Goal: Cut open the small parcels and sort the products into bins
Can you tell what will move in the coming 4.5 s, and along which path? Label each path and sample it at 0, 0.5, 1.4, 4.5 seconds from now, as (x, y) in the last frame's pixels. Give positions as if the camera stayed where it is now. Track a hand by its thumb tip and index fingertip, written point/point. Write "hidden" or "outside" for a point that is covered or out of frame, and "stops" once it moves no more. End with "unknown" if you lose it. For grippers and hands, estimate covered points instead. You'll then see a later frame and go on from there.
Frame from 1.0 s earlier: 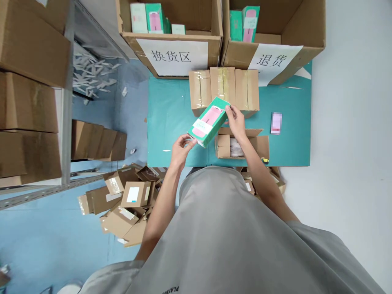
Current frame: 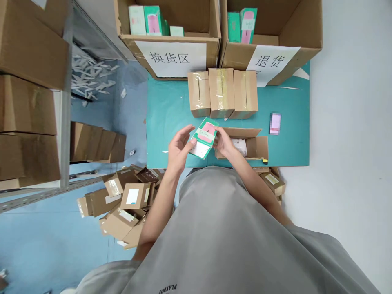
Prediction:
green and pink product box: (204, 138) (205, 129) (208, 129) (237, 18)
left hand: (196, 137)/(189, 128) (201, 148)/(190, 144) (204, 150)/(193, 140) (218, 141)/(216, 146)
right hand: (212, 123)/(209, 127) (209, 115)/(210, 107) (219, 112)/(217, 108) (260, 142)/(251, 145)

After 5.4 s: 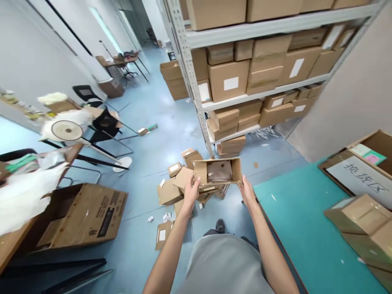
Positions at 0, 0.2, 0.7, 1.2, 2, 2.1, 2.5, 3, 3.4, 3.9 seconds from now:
open cardboard box with packing: (217, 172) (195, 162) hidden hidden hidden hidden hidden hidden hidden hidden
small taped parcel with white label: (348, 216) (348, 216) (348, 216) (348, 216) (347, 200) (346, 200) (306, 213) (296, 222) (302, 233) (298, 234)
right hand: (243, 176)/(235, 173) (222, 168)/(217, 167) (268, 201)/(263, 200) outside/(378, 262) outside outside (337, 252)/(346, 255) (310, 236)/(312, 236) (328, 253)/(322, 253) (314, 265)/(311, 261)

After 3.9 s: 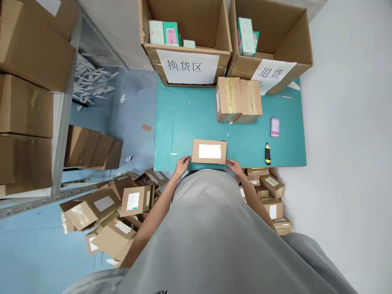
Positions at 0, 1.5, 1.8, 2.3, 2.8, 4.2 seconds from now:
small taped parcel with white label: (209, 152) (214, 148) (214, 144) (211, 147) (212, 141) (214, 148)
left hand: (191, 157)/(192, 156) (204, 159)/(202, 153) (204, 150)/(202, 150) (198, 153)/(199, 155) (199, 151)/(197, 148) (199, 151)/(199, 150)
right hand: (224, 162)/(222, 160) (227, 156)/(227, 151) (232, 148)/(230, 146) (229, 151)/(227, 153) (227, 152)/(227, 151) (231, 148)/(229, 151)

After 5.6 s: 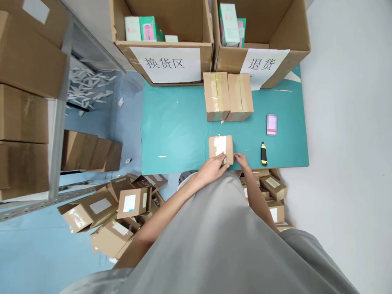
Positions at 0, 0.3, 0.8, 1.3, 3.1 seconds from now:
small taped parcel with white label: (221, 150) (207, 151) (183, 152) (172, 154) (201, 145)
left hand: (228, 166)/(228, 156) (196, 158)/(196, 152) unknown
right hand: (229, 152)/(230, 151) (222, 153)/(222, 154) (179, 169)/(179, 164) (173, 174)/(165, 170) (219, 138)/(219, 147)

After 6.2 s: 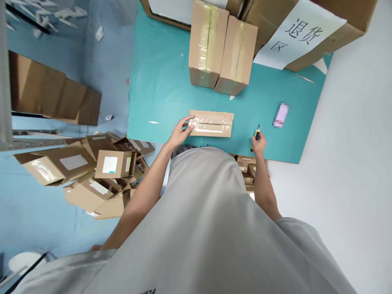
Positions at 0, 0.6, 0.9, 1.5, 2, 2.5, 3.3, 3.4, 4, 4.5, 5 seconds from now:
small taped parcel with white label: (211, 124) (210, 124) (210, 123) (211, 124) (195, 119) (220, 122) (223, 115) (223, 115) (222, 114) (223, 116) (221, 118)
yellow and black utility knife: (257, 136) (174, 110) (175, 108) (243, 105) (254, 122) (285, 122) (232, 116) (225, 119) (212, 122) (223, 134) (301, 112)
left hand: (194, 126)/(194, 117) (195, 128)/(194, 118) (195, 128)/(194, 118) (195, 126)/(193, 117) (173, 120)/(169, 110) (203, 127)/(197, 110) (210, 113)/(206, 109) (212, 112)/(207, 108) (213, 112)/(207, 109) (209, 112)/(206, 109) (208, 123)/(204, 111)
right hand: (253, 133)/(254, 132) (201, 125)/(199, 122) (201, 123)/(198, 121) (236, 125)/(233, 128) (226, 120)/(229, 128) (235, 120)/(237, 120) (222, 130)/(219, 127) (217, 129)/(212, 127) (214, 128)/(213, 127) (217, 138)/(214, 138) (242, 121)/(240, 118)

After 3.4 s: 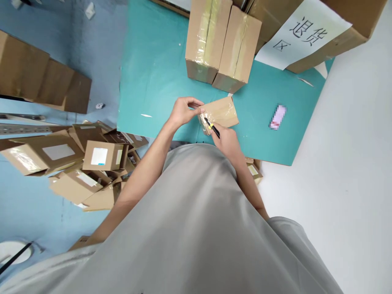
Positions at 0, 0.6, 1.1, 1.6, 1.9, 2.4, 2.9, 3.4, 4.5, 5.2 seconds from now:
small taped parcel with white label: (219, 114) (218, 113) (219, 116) (217, 117) (217, 121) (218, 118) (219, 118) (218, 120) (204, 124) (217, 128)
yellow and black utility knife: (213, 128) (204, 124) (206, 134) (240, 125) (238, 132) (239, 128) (239, 129) (241, 131) (230, 137) (241, 130)
left hand: (207, 110)/(203, 106) (209, 111)/(203, 107) (205, 110)/(202, 106) (203, 121)/(200, 108) (204, 113)/(204, 103) (229, 131)/(235, 119) (229, 133)/(234, 121) (228, 134)/(232, 122) (192, 130)/(196, 116) (202, 130)/(199, 117)
right hand: (211, 129)/(207, 126) (209, 128)/(208, 126) (211, 138)/(208, 137) (238, 122)/(237, 118) (233, 131)/(232, 128) (237, 130)/(235, 124) (236, 133)/(234, 132) (237, 134)/(236, 129) (227, 126)/(224, 130) (237, 129)/(237, 126)

